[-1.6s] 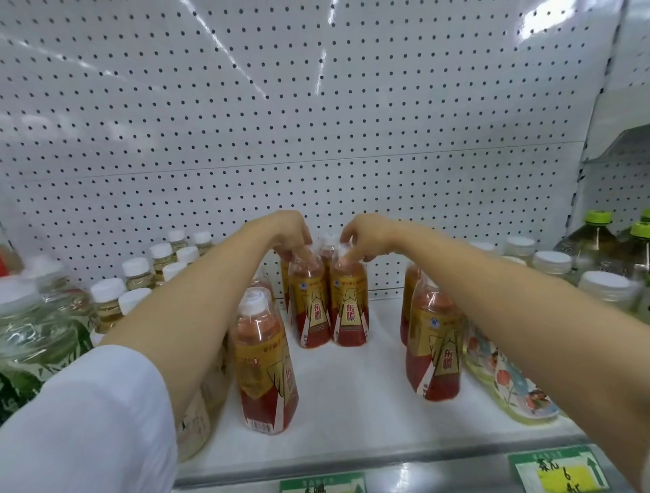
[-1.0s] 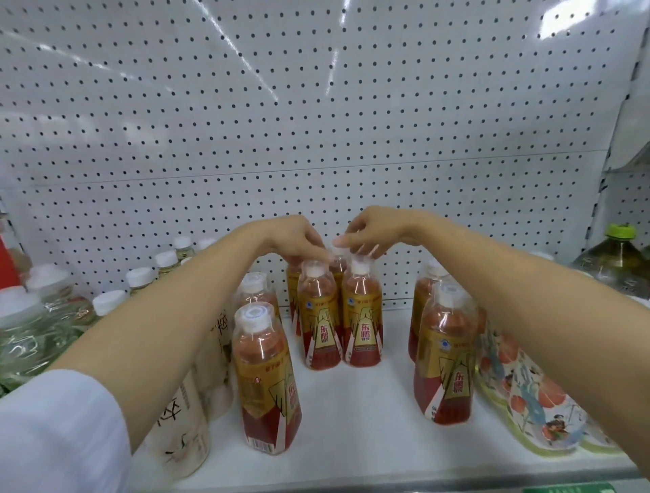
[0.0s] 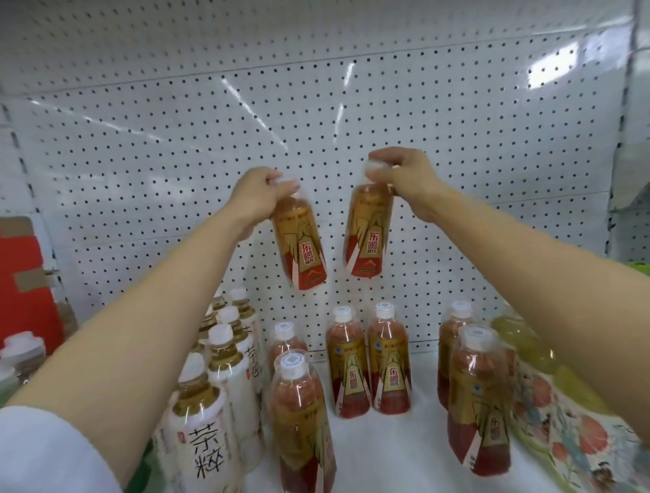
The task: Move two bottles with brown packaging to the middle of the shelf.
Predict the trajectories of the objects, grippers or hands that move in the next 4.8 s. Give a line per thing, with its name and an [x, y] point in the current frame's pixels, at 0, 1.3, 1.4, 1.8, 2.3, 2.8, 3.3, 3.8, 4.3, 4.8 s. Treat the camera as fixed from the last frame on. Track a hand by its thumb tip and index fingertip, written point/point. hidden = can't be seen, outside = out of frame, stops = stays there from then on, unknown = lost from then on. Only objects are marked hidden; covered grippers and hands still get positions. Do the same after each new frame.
brown-label drink bottle: [299, 239] [356, 394] [356, 396] [355, 335] stops
brown-label drink bottle: [369, 224] [401, 384] [401, 384] [387, 323] stops
brown-label drink bottle: [302, 427] [302, 427] [302, 427] [301, 417] [319, 429] [353, 415] [357, 398] [356, 389] [352, 340] [352, 340]
brown-label drink bottle: [479, 404] [479, 404] [479, 404] [479, 404] [471, 396] [427, 417] [411, 400] [406, 390] [401, 341] [401, 341]
brown-label drink bottle: [284, 346] [284, 346] [284, 346] [284, 346] [284, 346] [284, 346] [284, 346] [284, 346] [284, 346] [298, 397]
brown-label drink bottle: [454, 351] [454, 351] [454, 351] [454, 351] [454, 351] [454, 351] [454, 351] [454, 351] [454, 351] [457, 364]
left hand: [297, 180]/[281, 173] [365, 339]/[355, 314] [363, 342]/[351, 313] [333, 460]/[277, 428] [344, 485]/[321, 433] [372, 462]/[348, 413] [373, 438]/[353, 395] [370, 425]/[350, 387] [319, 358]/[263, 334] [317, 386]/[262, 343]
right hand: [367, 171]/[370, 157] [390, 335]/[389, 309] [390, 336]/[392, 318] [460, 430]/[497, 376] [445, 429]/[484, 394] [407, 471]/[438, 410] [389, 447]/[415, 403] [387, 431]/[410, 393] [435, 387]/[460, 354] [436, 348]/[471, 296]

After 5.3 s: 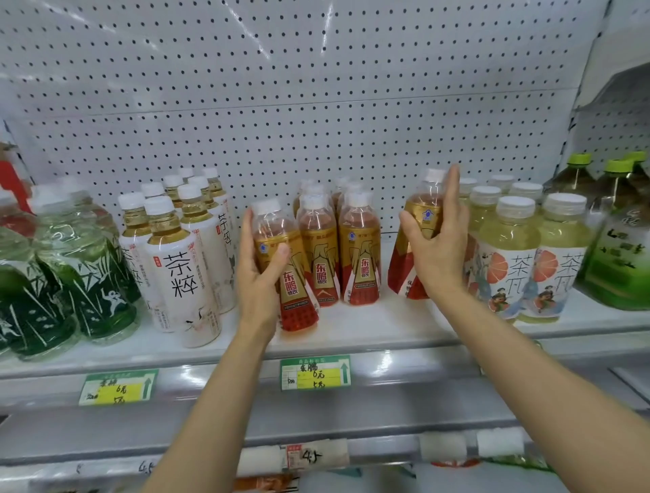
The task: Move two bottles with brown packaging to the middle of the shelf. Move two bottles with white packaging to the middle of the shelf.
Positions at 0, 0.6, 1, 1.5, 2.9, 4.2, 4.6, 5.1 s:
brown-label drink bottle: [284, 266] [318, 278] [318, 274] [316, 273] stops
brown-label drink bottle: [418, 239] [371, 273] [367, 271] [365, 270] [359, 268] stops
white-label tea bottle: [182, 276] [182, 276] [182, 276] [182, 276] [160, 286] [210, 271] [221, 262] [249, 235]
white-label tea bottle: [140, 262] [140, 262] [140, 262] [140, 262] [140, 262] [146, 260] [161, 266] [159, 268]
left hand: [288, 245]/[250, 208] [330, 274]/[292, 226] [319, 304]/[313, 267] [320, 304]/[310, 265] [224, 316]/[156, 287] [150, 238]/[129, 211] [152, 213]/[146, 182] [151, 215]/[147, 187]
right hand: [403, 211]/[460, 166] [336, 257]/[399, 204] [337, 300]/[376, 269] [350, 312]/[369, 271] [341, 340]/[353, 289] [230, 260]/[258, 217] [236, 252]/[260, 207] [257, 229]/[286, 194]

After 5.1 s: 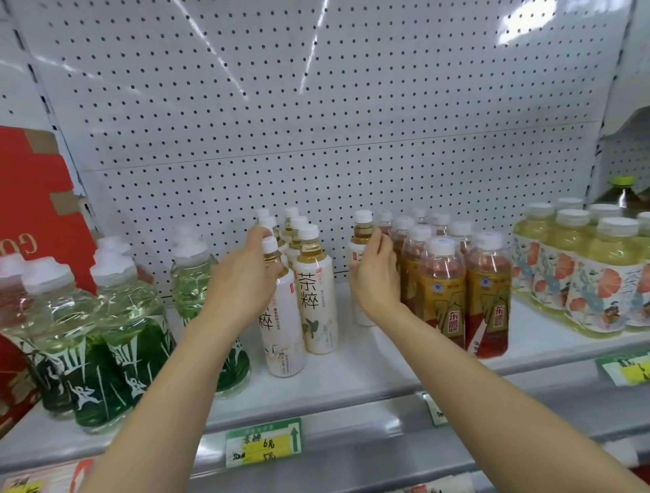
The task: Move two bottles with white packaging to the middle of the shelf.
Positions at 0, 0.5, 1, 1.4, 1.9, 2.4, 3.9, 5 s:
white-label tea bottle: [364, 269] [360, 230] stops
white-label tea bottle: [280, 310] [280, 311] [315, 316] [336, 304] [524, 282] [539, 271] [525, 271] [525, 271]
white-label tea bottle: [316, 293] [322, 294] [387, 289] [389, 243] stops
white-label tea bottle: [268, 226] [268, 226] [268, 226] [268, 226] [268, 226] [268, 226] [268, 314] [265, 315]
white-label tea bottle: [299, 236] [299, 236] [299, 236] [299, 236] [299, 236] [299, 236] [318, 289] [359, 303]
white-label tea bottle: [291, 219] [291, 219] [291, 219] [291, 219] [291, 219] [291, 219] [291, 219] [301, 257]
left hand: [279, 257]/[269, 230] [276, 244]/[269, 231] [310, 246]/[310, 232] [326, 238]/[329, 218] [327, 240]/[312, 210] [317, 253]/[308, 220] [272, 257]/[264, 254] [302, 222]/[300, 218]
right hand: [355, 263]/[382, 227] [319, 240]/[319, 218] [378, 244]/[376, 218] [317, 330]/[355, 261] [497, 297]/[581, 239] [511, 276]/[582, 236] [302, 233]/[310, 231] [350, 249]/[348, 227]

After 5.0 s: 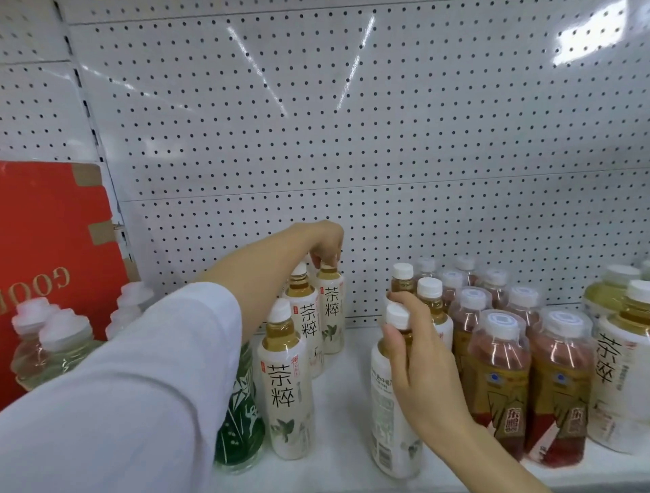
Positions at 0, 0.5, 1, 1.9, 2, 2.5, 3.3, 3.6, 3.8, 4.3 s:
white-label tea bottle: [286, 384] [286, 384] [286, 384] [286, 384] [286, 384] [286, 384] [286, 384] [286, 384] [286, 384] [311, 362]
white-label tea bottle: [396, 396] [398, 392] [394, 393] [390, 391] [389, 390] [387, 388] [389, 393] [390, 396] [390, 400] [351, 356]
white-label tea bottle: [329, 305] [386, 297] [388, 288] stops
white-label tea bottle: hidden hidden hidden [285, 281] [287, 281] [292, 267] [333, 330] [332, 349] stops
left hand: [333, 265]/[331, 259] [388, 265]/[393, 262] [320, 274]/[314, 270] [298, 242]/[290, 239] [294, 252]/[284, 247] [313, 235]/[292, 238] [362, 274]/[337, 267] [358, 254]/[334, 244] [308, 318]/[304, 294] [316, 341]/[317, 294]
right hand: [389, 328]/[387, 296] [396, 322]/[400, 291] [384, 329]/[388, 294] [384, 333]/[390, 297] [383, 334]/[388, 298] [384, 333]/[390, 297] [384, 332]/[390, 298] [364, 359]/[399, 294] [363, 377]/[394, 293] [338, 330]/[349, 269]

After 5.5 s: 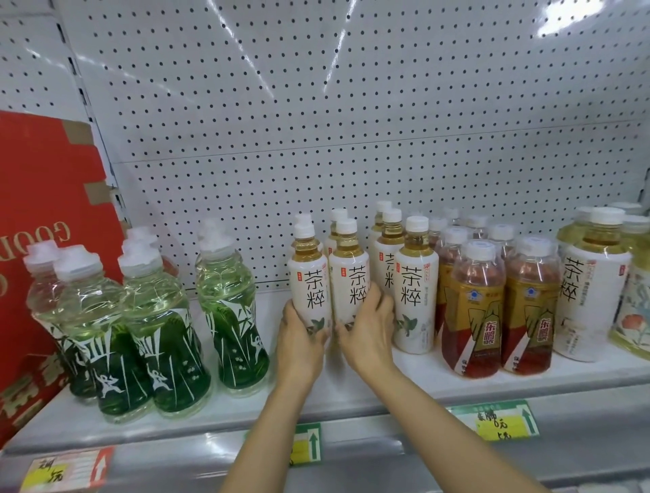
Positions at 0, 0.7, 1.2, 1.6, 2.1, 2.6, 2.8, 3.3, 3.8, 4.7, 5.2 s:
white-label tea bottle: [388, 262] [388, 262] [388, 262] [388, 262] [388, 262] [391, 270] [385, 278] [356, 289] stops
white-label tea bottle: [415, 288] [415, 288] [415, 288] [419, 276] [353, 282] [304, 295] [304, 292] stops
white-label tea bottle: [310, 290] [306, 277] [309, 275] [304, 226] stops
white-label tea bottle: [381, 229] [381, 229] [381, 229] [381, 229] [381, 229] [381, 229] [381, 229] [381, 229] [387, 246] [408, 193] [418, 284]
left hand: [328, 326]/[301, 300] [319, 313]/[299, 294] [321, 306]/[298, 291] [442, 255]/[401, 220] [376, 277]/[338, 239] [329, 300]/[276, 269] [329, 330]/[288, 312] [331, 321]/[286, 302] [383, 271]/[322, 227] [376, 286]/[328, 238] [457, 316]/[380, 252]
right hand: [337, 323]/[369, 283] [336, 308]/[354, 284] [339, 314]/[356, 292] [403, 362]/[405, 332] [404, 346]/[401, 316] [377, 294]/[411, 270] [367, 306]/[398, 287] [341, 320]/[368, 290] [381, 218]/[399, 195] [410, 109]/[422, 85] [405, 199]/[411, 184]

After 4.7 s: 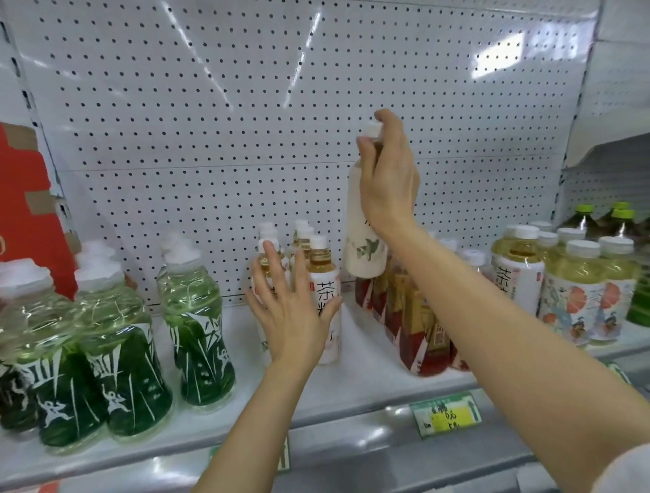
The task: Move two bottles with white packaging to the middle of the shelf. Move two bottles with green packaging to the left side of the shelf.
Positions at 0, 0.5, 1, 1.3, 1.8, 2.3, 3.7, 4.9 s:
white-label tea bottle: [518, 276] [518, 276] [518, 276] [513, 288] [517, 281] [327, 328] [324, 313] [324, 313]
white-label tea bottle: [368, 208] [382, 291] [335, 314] [286, 318] [280, 311] [270, 320] [277, 320] [277, 320]
left hand: [339, 295]/[294, 250] [411, 317]/[344, 261] [361, 341]/[304, 293] [319, 339]/[260, 300] [307, 330]/[248, 293] [297, 362]/[255, 329] [292, 368]/[256, 331] [151, 378]/[96, 256]
right hand: [368, 136]/[378, 116] [366, 214]/[370, 201] [508, 297]/[561, 276] [478, 317]/[515, 296] [473, 311]/[487, 280] [320, 363]/[323, 323] [327, 368]/[350, 320] [155, 291]/[189, 212]

